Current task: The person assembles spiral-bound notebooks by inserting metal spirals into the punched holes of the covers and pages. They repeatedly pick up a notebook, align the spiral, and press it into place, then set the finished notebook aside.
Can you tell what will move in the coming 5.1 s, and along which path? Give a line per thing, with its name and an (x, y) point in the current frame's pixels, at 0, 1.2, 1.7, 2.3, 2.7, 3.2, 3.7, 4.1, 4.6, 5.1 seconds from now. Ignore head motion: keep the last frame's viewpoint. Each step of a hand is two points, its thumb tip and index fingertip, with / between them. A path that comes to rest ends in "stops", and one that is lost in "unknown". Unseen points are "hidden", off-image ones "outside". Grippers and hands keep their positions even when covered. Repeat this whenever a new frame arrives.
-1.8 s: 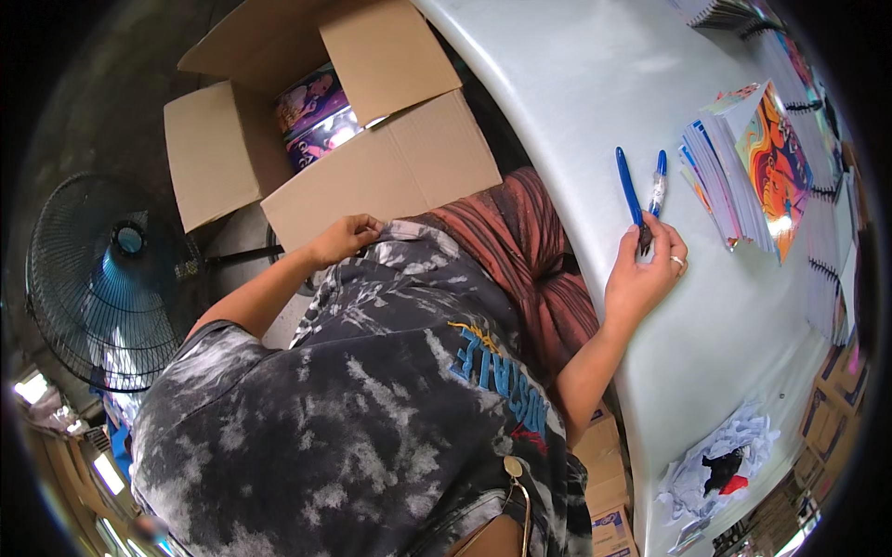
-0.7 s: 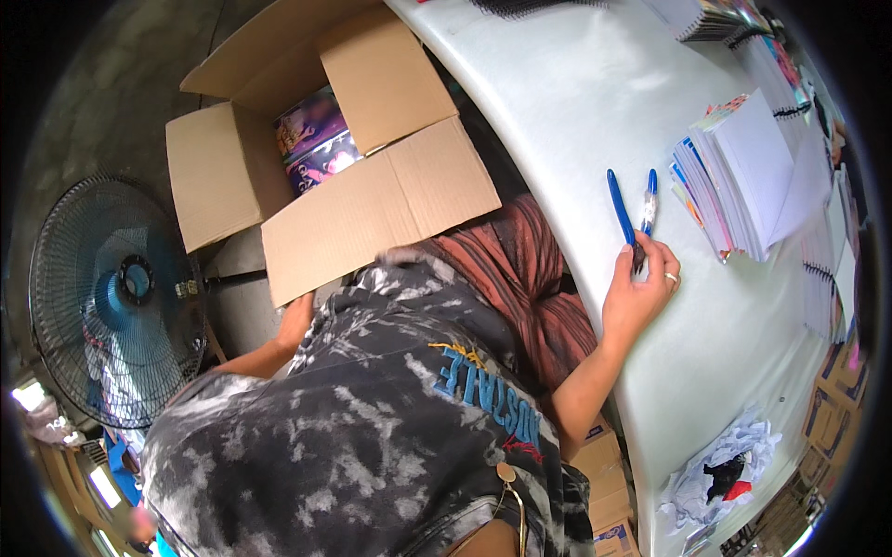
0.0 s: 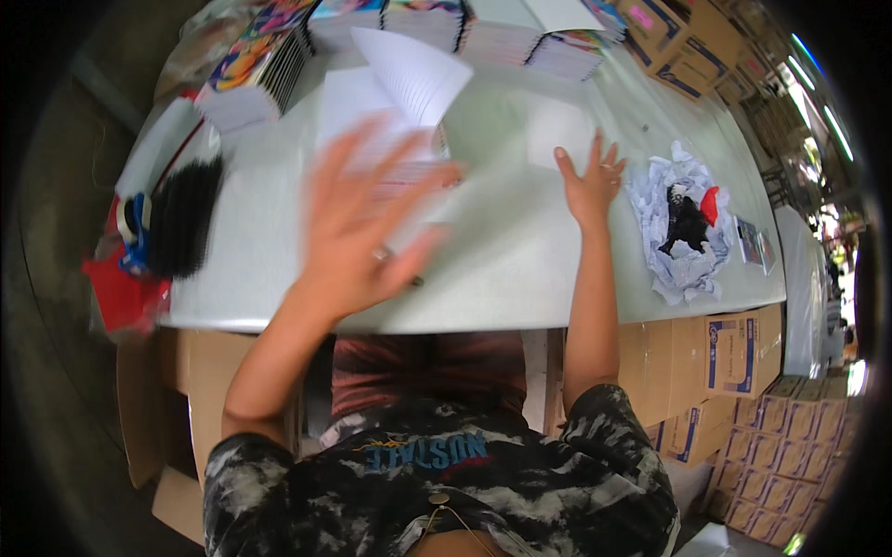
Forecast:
blue-handled pliers: hidden (378, 274) (378, 274) (346, 240) (325, 217) (381, 127) stops
colorful notebook cover sheet: (557, 135) (510, 174) (538, 227) (440, 222) (564, 259) hidden hidden hidden hidden hidden
Glam Girl notebook: (383, 111) (388, 128) (386, 131) (426, 144) (552, 260) (466, 261) (428, 245) (424, 252) (426, 249) (433, 245)
left hand: (426, 230)/(439, 170) (359, 187)/(374, 149) (363, 190)/(373, 150) (391, 282)/(386, 264) (328, 250)/(322, 236) (481, 384)/(462, 273) (380, 273)/(373, 250) (367, 276)/(365, 247) (227, 202)/(203, 205) (206, 182)/(201, 184)
right hand: (556, 152)/(599, 133) (479, 220)/(516, 169) (576, 251)/(570, 234) (494, 241)/(506, 222) (595, 291)/(608, 275) (450, 347)/(476, 318) (475, 259)/(488, 234) (457, 271)/(467, 247) (468, 275)/(465, 249) (473, 273)/(470, 242)

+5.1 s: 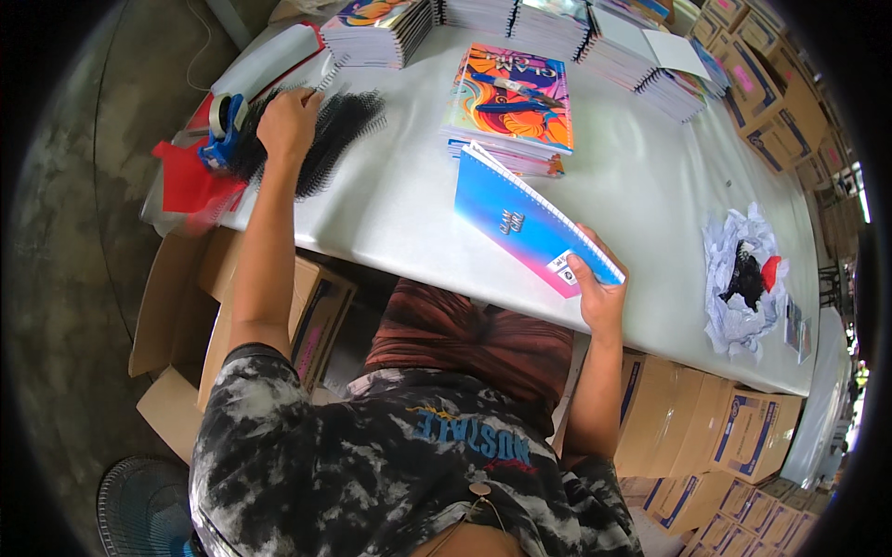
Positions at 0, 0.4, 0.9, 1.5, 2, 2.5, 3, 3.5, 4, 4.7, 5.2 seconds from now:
Glam Girl notebook: (530, 224) (535, 219) (544, 229) (539, 233) (527, 242) (511, 245) (504, 249) (498, 252) (494, 269) (474, 284) (485, 280)
black spiral coil: (329, 75) (446, 162) (452, 169) (411, 184) (436, 163) (438, 172) (426, 180) (426, 187) (402, 186) (376, 216) (415, 211)
left hand: (318, 95)/(311, 97) (448, 180)/(469, 131) (441, 158)/(446, 169) (458, 143)/(451, 181) (458, 183)/(467, 155) (434, 180)/(450, 154) (421, 184)/(434, 164) (424, 198)/(432, 175) (435, 287)/(439, 215) (411, 239)/(356, 155) (475, 329)/(476, 259)
right hand: (570, 257)/(574, 228) (575, 250)/(578, 222) (585, 260)/(585, 236) (579, 267)/(576, 241) (569, 269)/(568, 243) (550, 275)/(550, 247) (543, 278)/(538, 251) (526, 279)/(526, 250) (517, 290)/(519, 265) (493, 299)/(492, 273) (495, 295)/(500, 265)

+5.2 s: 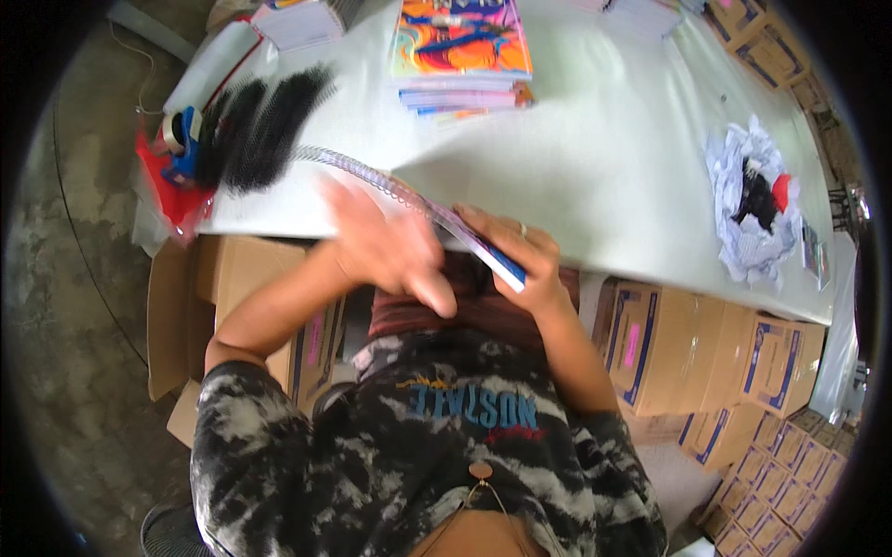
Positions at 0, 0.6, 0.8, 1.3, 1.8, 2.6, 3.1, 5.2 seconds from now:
Glam Girl notebook: (457, 230) (468, 212) (451, 194) (544, 149) (527, 216) (579, 160) stops
Glam Girl notebook: hidden hidden hidden hidden (449, 25) outside (478, 203) (485, 187)
black spiral coil: (365, 173) (438, 171) (444, 179) (547, 165) (572, 203) (607, 133) stops
left hand: (459, 284)/(432, 210) (508, 305)/(485, 193) (515, 324)/(521, 226) (530, 251)/(518, 168) (498, 167)/(504, 156) outside (410, 200)/(413, 172) (384, 123)/(387, 96)
right hand: (471, 244)/(467, 211) (488, 242)/(493, 196) (490, 237)/(487, 192) (508, 265)/(529, 160) (544, 192)/(555, 194) (549, 202)/(583, 153) (525, 219)/(528, 186) (532, 214)/(528, 187)

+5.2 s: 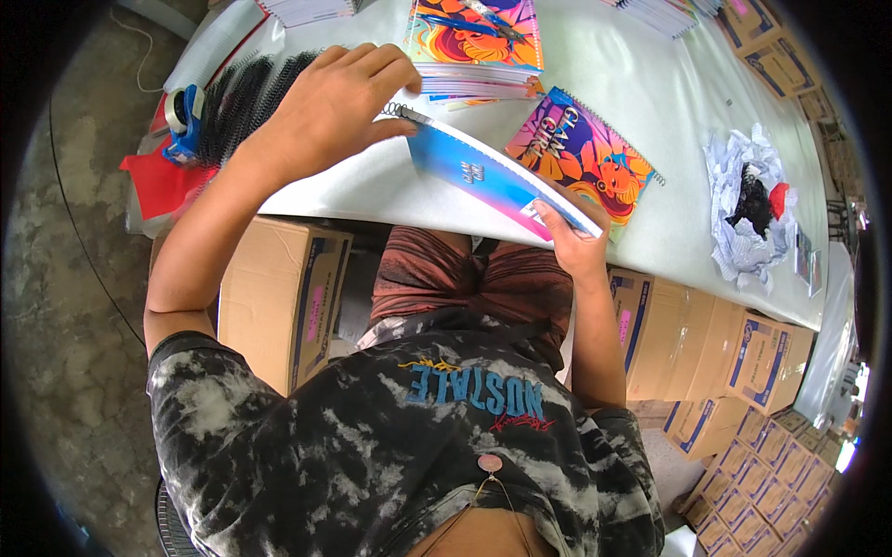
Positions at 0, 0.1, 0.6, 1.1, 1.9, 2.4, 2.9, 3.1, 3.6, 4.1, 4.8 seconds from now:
Glam Girl notebook: (495, 178) (495, 179) (486, 190) (458, 218) (470, 227) (479, 211) (470, 224) (470, 187) (571, 198) (514, 243) (591, 189)
black spiral coil: (387, 109) (388, 115) (378, 95) (359, 147) (388, 173) (414, 149) (446, 210) (444, 150) (573, 211) (532, 236) (558, 226)
left hand: (402, 113)/(406, 87) (383, 137)/(394, 109) (434, 229)/(421, 140) (375, 174)/(308, 80) (453, 302)/(461, 227) (473, 305)/(484, 195) (472, 278)/(493, 187) (490, 303)/(510, 213) (514, 271)/(539, 211) (487, 220)/(500, 209) (619, 87)/(603, 40)
right hand: (538, 206)/(536, 181) (539, 208)/(538, 183) (526, 220)/(521, 193) (492, 242)/(490, 212) (497, 233)/(486, 207) (487, 224)/(491, 190) (477, 230)/(468, 195) (492, 213)/(494, 174) (483, 295)/(577, 200) (512, 240)/(534, 228) (624, 254)/(635, 258)

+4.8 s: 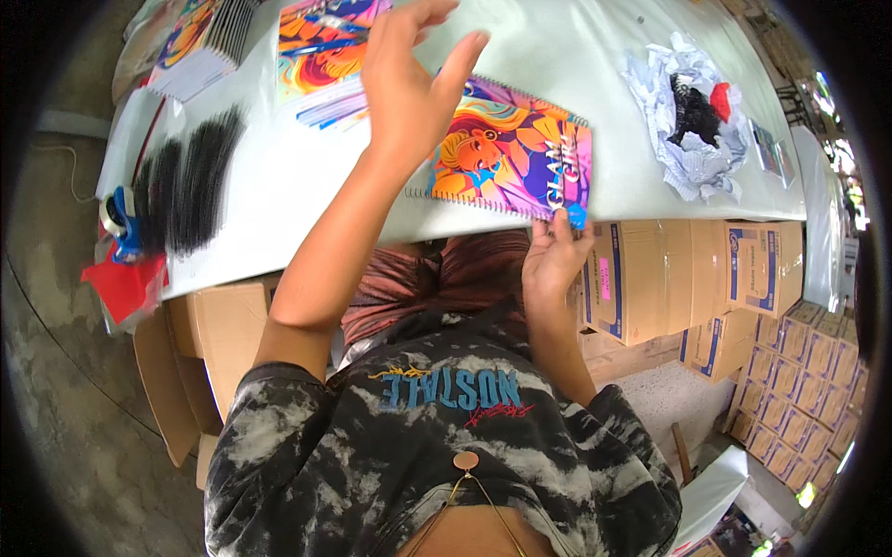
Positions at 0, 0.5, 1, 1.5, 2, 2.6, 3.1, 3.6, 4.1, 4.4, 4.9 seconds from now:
Glam Girl notebook: (510, 156) (496, 139) (510, 122) stops
Glam Girl notebook: (330, 45) (330, 45) (330, 45) (326, 9) (411, 196) (415, 180) (429, 154) (426, 152) (424, 168) (410, 182) (400, 196)
black spiral coil: (488, 205) (481, 186) (486, 156) (457, 158) stops
black spiral coil: hidden hidden hidden hidden hidden (224, 152) (276, 138) (303, 127) (284, 139) (292, 157) (281, 159)
left hand: (483, 46)/(448, 5) (441, 187)/(412, 137) (441, 141)/(431, 106) (304, 39)/(302, 20) (351, 212)/(338, 174) (242, 158)/(227, 158) (267, 156)/(293, 133) (293, 121)/(309, 149) (304, 152)/(305, 125) (298, 163)/(297, 138) (351, 202)/(270, 121)
right hand: (563, 211)/(579, 211) (532, 212)/(565, 181) (540, 201)/(569, 178) (555, 188)/(592, 159) (452, 214)/(446, 187) (467, 195)/(459, 169) (479, 172)/(476, 139) (481, 171)/(473, 141) (475, 179)/(467, 152) (465, 197)/(446, 171) (453, 212)/(435, 187)

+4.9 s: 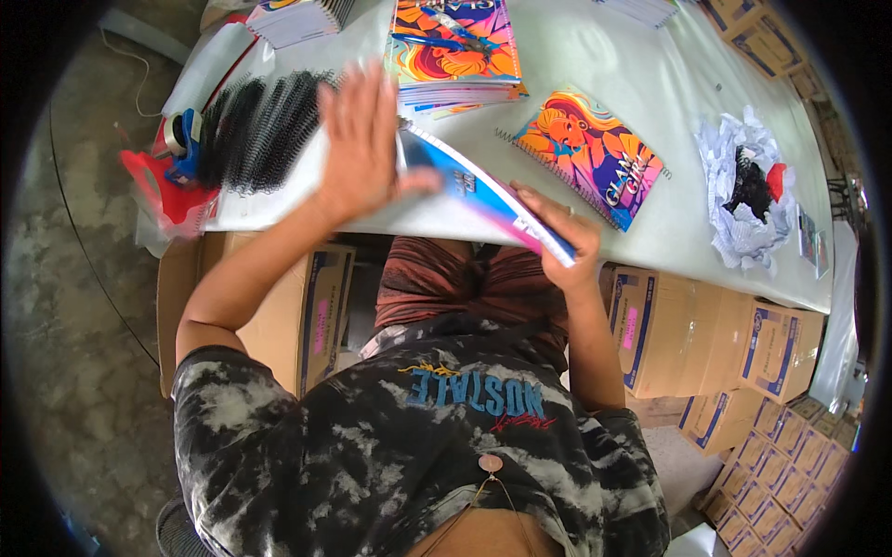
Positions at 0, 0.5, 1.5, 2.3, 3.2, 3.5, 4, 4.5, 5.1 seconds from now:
Glam Girl notebook: (485, 194) (468, 216) (476, 243) (485, 225) (512, 247) (513, 226) (620, 154) (600, 151) (604, 152)
black spiral coil: (390, 121) (359, 149) (410, 186) (412, 155) (525, 174) (538, 205) (644, 118) (627, 123) (634, 124)
left hand: (442, 184)/(393, 82) (434, 263)/(401, 162) (431, 230)/(387, 147) (484, 306)/(503, 229) (492, 175)/(502, 166) (511, 194)/(517, 186) (584, 106)/(569, 81) (557, 172)/(543, 121) (484, 84)/(484, 49)
right hand: (533, 221)/(524, 193) (498, 236)/(491, 209) (483, 251)/(477, 223) (486, 233)/(485, 193) (531, 200)/(531, 166) (525, 213)/(544, 208) (641, 185)/(678, 172) (611, 217)/(638, 201) (628, 224)/(665, 215)

